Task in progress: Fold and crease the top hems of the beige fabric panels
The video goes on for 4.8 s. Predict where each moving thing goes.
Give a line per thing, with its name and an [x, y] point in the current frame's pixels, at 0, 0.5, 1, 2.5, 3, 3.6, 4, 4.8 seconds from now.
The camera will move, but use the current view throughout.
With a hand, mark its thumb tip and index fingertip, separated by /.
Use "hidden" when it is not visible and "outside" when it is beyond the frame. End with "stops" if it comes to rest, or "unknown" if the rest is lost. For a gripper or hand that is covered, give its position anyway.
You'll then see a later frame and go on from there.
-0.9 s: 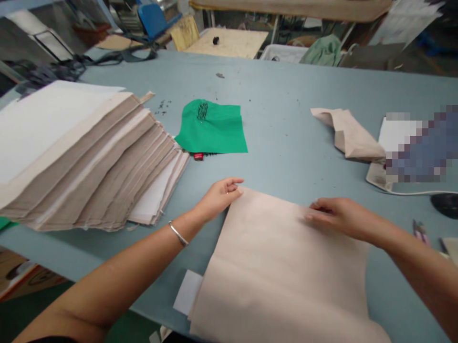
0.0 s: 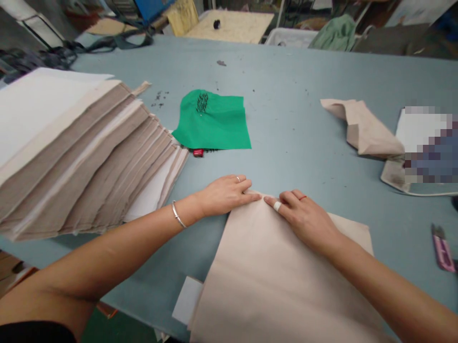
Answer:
beige fabric panel: [290, 246] [291, 248] [291, 249] [294, 337] [282, 312] stops
beige fabric panel: hidden hidden hidden [300, 251] [301, 242] [302, 245] [293, 251] [290, 247]
left hand: [247, 199]/[257, 196] [239, 196]/[245, 195] [232, 194]/[243, 195] outside/[291, 320] [221, 224]/[228, 224] [245, 211]/[232, 224] [251, 199]/[248, 200] [242, 189]/[249, 193]
right hand: [283, 209]/[269, 200] [304, 217]/[298, 218] [348, 230]/[330, 225] outside [253, 229]/[254, 230] [256, 243]/[247, 245] [245, 205]/[241, 188] [291, 204]/[280, 201]

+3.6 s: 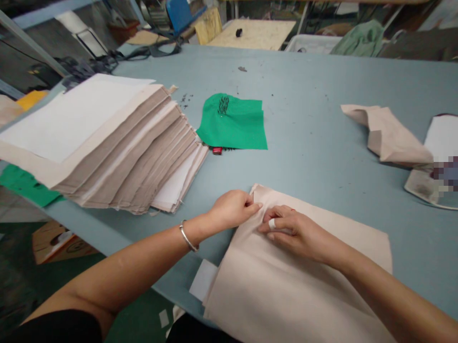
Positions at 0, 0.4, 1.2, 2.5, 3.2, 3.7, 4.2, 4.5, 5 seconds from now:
beige fabric panel: [315, 243] [305, 248] [301, 246] [298, 246] [297, 250] [304, 321] [289, 304] stops
beige fabric panel: hidden hidden hidden hidden [371, 242] [371, 242] [311, 240] [310, 241] [303, 246]
left hand: [260, 205]/[247, 216] [268, 193]/[264, 195] [258, 185]/[265, 190] [249, 190]/[258, 192] [241, 189]/[252, 185] outside/[303, 307] [235, 213]/[242, 214] [247, 216]/[248, 218] [271, 193]/[269, 197]
right hand: [270, 235]/[261, 236] [260, 199]/[258, 184] [306, 203]/[295, 199] [376, 237]/[356, 233] [404, 274]/[405, 281] unknown

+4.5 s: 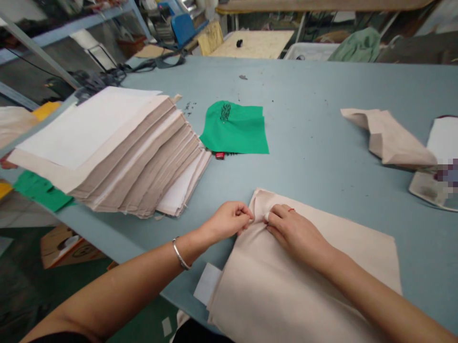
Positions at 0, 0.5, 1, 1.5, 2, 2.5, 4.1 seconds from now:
beige fabric panel: [315, 245] [308, 250] [313, 246] [306, 246] [306, 248] [308, 251] [310, 336]
left hand: [250, 219]/[251, 221] [273, 196]/[271, 200] [269, 194]/[270, 185] [258, 190]/[265, 194] [262, 199]/[269, 197] [249, 195]/[260, 194] [276, 320]/[299, 285]
right hand: [269, 226]/[268, 228] [270, 199]/[267, 187] unknown

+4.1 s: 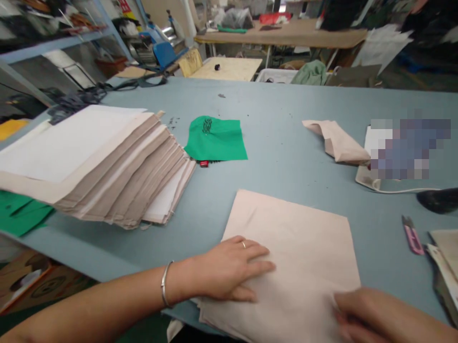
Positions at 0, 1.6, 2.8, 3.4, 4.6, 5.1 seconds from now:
beige fabric panel: [290, 310] [283, 296] [283, 296] [283, 296] hidden hidden
beige fabric panel: [295, 238] [286, 228] [282, 232] [291, 231] [280, 292] [246, 296]
beige fabric panel: hidden hidden hidden hidden [292, 226] [281, 239]
left hand: [259, 298]/[275, 264] [248, 192]/[249, 190] [241, 196]/[243, 196] [231, 197]/[242, 193] [231, 193]/[232, 194] [242, 205]/[241, 211]

